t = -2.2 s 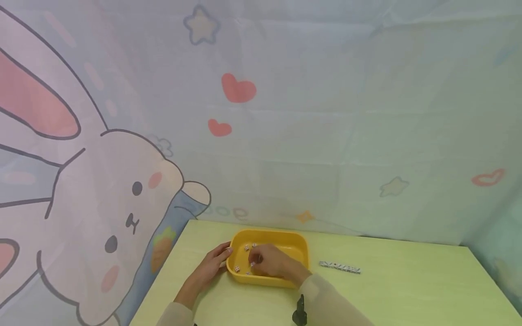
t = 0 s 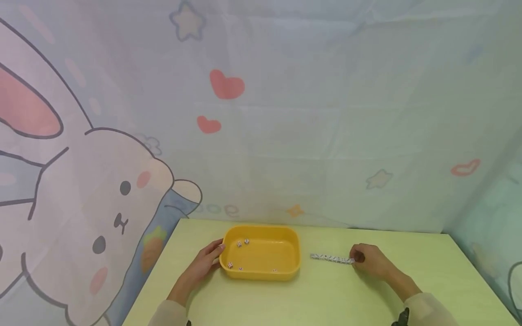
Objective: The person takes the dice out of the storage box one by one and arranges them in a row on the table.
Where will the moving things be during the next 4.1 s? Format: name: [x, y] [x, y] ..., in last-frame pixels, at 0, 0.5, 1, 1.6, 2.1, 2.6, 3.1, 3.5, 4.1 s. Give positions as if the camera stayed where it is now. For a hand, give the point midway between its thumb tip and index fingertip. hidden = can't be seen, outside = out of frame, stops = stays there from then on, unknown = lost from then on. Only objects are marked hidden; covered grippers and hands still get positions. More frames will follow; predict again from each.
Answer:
small white die: [241, 268] [241, 268] [241, 268] [241, 268] [242, 266] [243, 264] [276, 243] [325, 233] [358, 247]
right hand: [345, 256] [324, 242] [269, 248] [244, 253] [242, 261] [243, 259] [274, 239] [319, 230] [350, 242]

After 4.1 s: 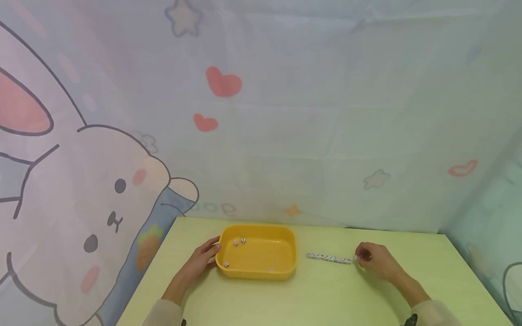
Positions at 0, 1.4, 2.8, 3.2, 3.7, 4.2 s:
small white die: [226, 264] [226, 264] [226, 264] [227, 264] [227, 264] [240, 254]
right hand: [348, 253] [337, 244] [228, 258] [228, 258] [227, 258] [241, 249]

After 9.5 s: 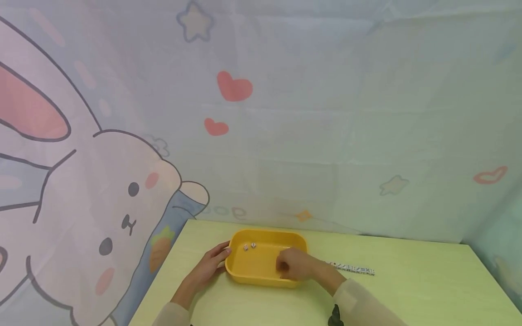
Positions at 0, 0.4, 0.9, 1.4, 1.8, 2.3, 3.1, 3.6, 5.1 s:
small white die: [282, 275] [282, 275] [278, 264] [325, 240] [373, 249] [377, 271] stops
right hand: [278, 266] [280, 268] [278, 258] [318, 239] [362, 242] [369, 264] [366, 267] [361, 263] [261, 240]

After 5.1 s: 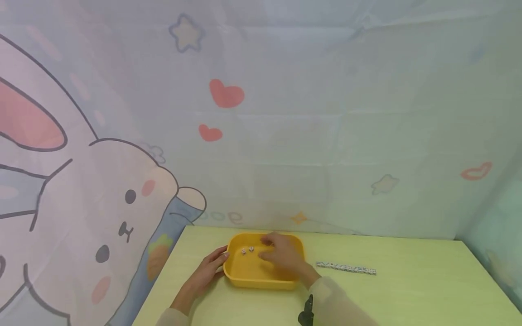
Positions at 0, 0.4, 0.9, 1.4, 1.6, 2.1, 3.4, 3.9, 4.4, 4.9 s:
small white die: [251, 248] [251, 248] [251, 248] [254, 256] [254, 257] [255, 260] [365, 254] [382, 271] [379, 270] hidden
right hand: [259, 242] [250, 244] [248, 246] [253, 252] [254, 252] [255, 257] [356, 250] [373, 266] [369, 265] [335, 246]

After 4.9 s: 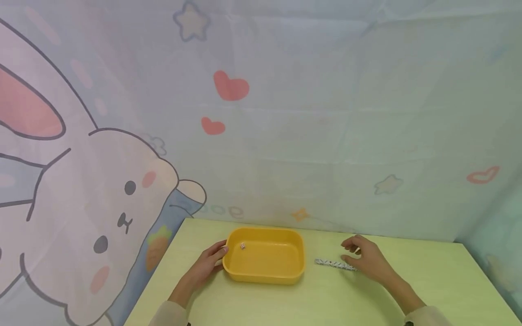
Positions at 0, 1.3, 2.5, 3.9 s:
small white die: [243, 246] [243, 246] [245, 252] [361, 258]
right hand: [334, 246] [243, 241] [244, 249] [349, 252]

